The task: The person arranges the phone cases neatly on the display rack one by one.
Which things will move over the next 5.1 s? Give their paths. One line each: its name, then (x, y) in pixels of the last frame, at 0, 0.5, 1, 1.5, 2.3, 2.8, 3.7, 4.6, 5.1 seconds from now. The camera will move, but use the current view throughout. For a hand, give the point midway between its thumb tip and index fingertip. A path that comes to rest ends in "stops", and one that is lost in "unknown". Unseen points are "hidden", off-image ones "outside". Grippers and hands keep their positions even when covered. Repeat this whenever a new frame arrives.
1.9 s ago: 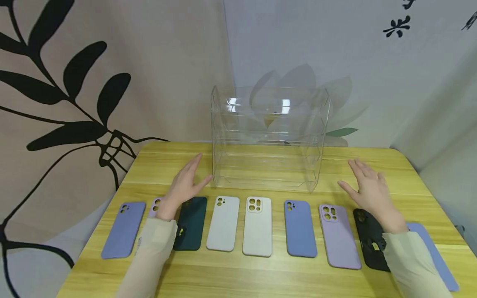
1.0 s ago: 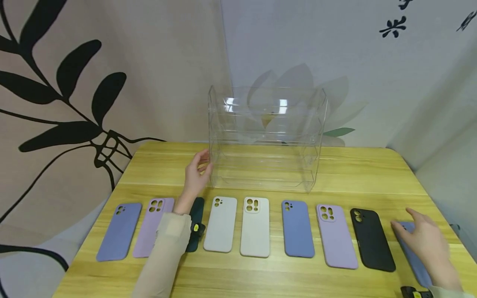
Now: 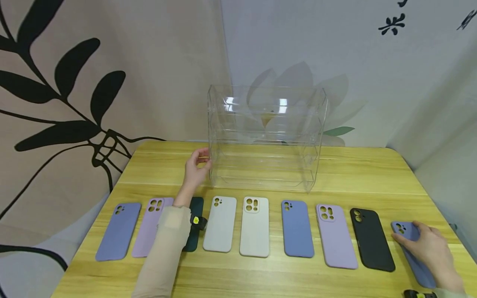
periwinkle blue phone case: (415, 253) (412, 246) (407, 228) (391, 207) (358, 180) (335, 169) (288, 147) (242, 115) (231, 99)
right hand: (400, 228) (399, 222) (395, 203) (381, 185) (348, 159) (325, 148) (277, 128) (235, 95) (223, 79)

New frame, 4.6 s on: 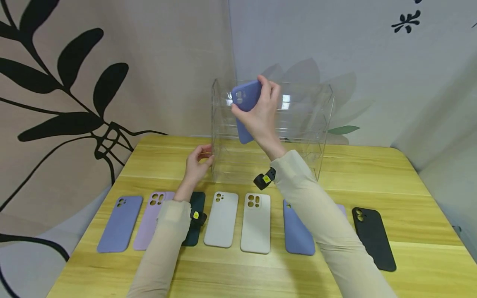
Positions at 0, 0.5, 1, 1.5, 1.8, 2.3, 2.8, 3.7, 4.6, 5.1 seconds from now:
periwinkle blue phone case: (247, 112) (236, 95) (235, 101) (230, 106) stops
right hand: (241, 90) (229, 74) (231, 81) (225, 85) (225, 86) (231, 88) (241, 98) (264, 129) (304, 163) (335, 183)

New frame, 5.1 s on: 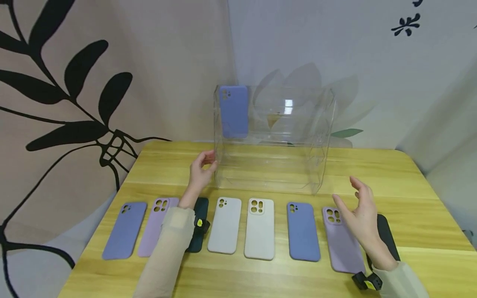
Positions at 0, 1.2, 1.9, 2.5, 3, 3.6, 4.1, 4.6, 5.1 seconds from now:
black phone case: (379, 243) (379, 243) (379, 243) (380, 237) (379, 225) (375, 206) (365, 187) (350, 164) (330, 144)
right hand: (338, 187) (370, 222) (372, 226) (374, 221) (373, 211) (368, 193) (359, 174) (344, 152) (325, 132)

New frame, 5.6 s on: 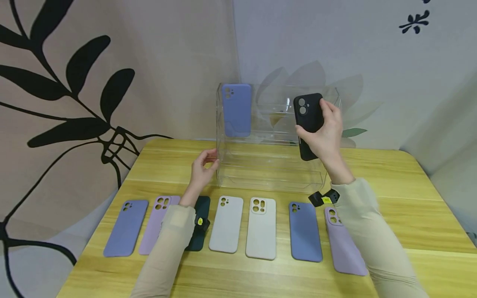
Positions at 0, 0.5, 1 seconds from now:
black phone case: (311, 127) (280, 112) (274, 99)
right hand: (305, 112) (276, 96) (270, 85)

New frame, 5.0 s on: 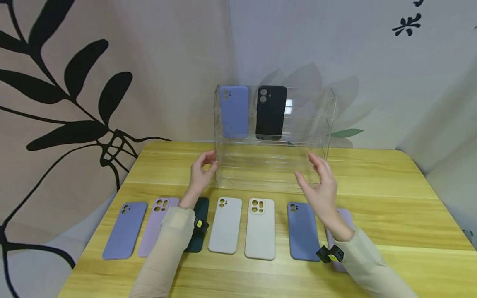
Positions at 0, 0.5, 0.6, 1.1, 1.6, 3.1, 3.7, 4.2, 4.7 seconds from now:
lilac phone case: (343, 240) (343, 240) (343, 240) (343, 240) (343, 240) (344, 240) (346, 238) (346, 221) (346, 204)
right hand: (298, 164) (314, 182) (316, 185) (327, 202) (334, 214) (336, 221) (338, 218) (339, 200) (339, 185)

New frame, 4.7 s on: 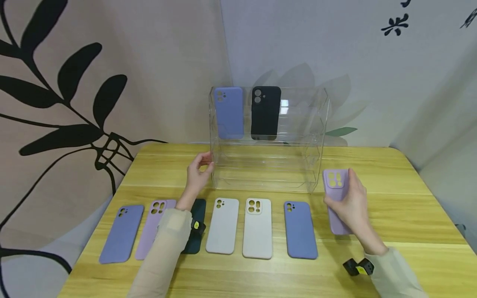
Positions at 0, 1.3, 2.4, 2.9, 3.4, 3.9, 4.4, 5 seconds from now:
lilac phone case: (340, 201) (326, 159) (310, 101) (306, 92) (302, 106) (299, 110) stops
right hand: (334, 183) (320, 142) (309, 80) (305, 71) (301, 85) (298, 90) (294, 95) (295, 93)

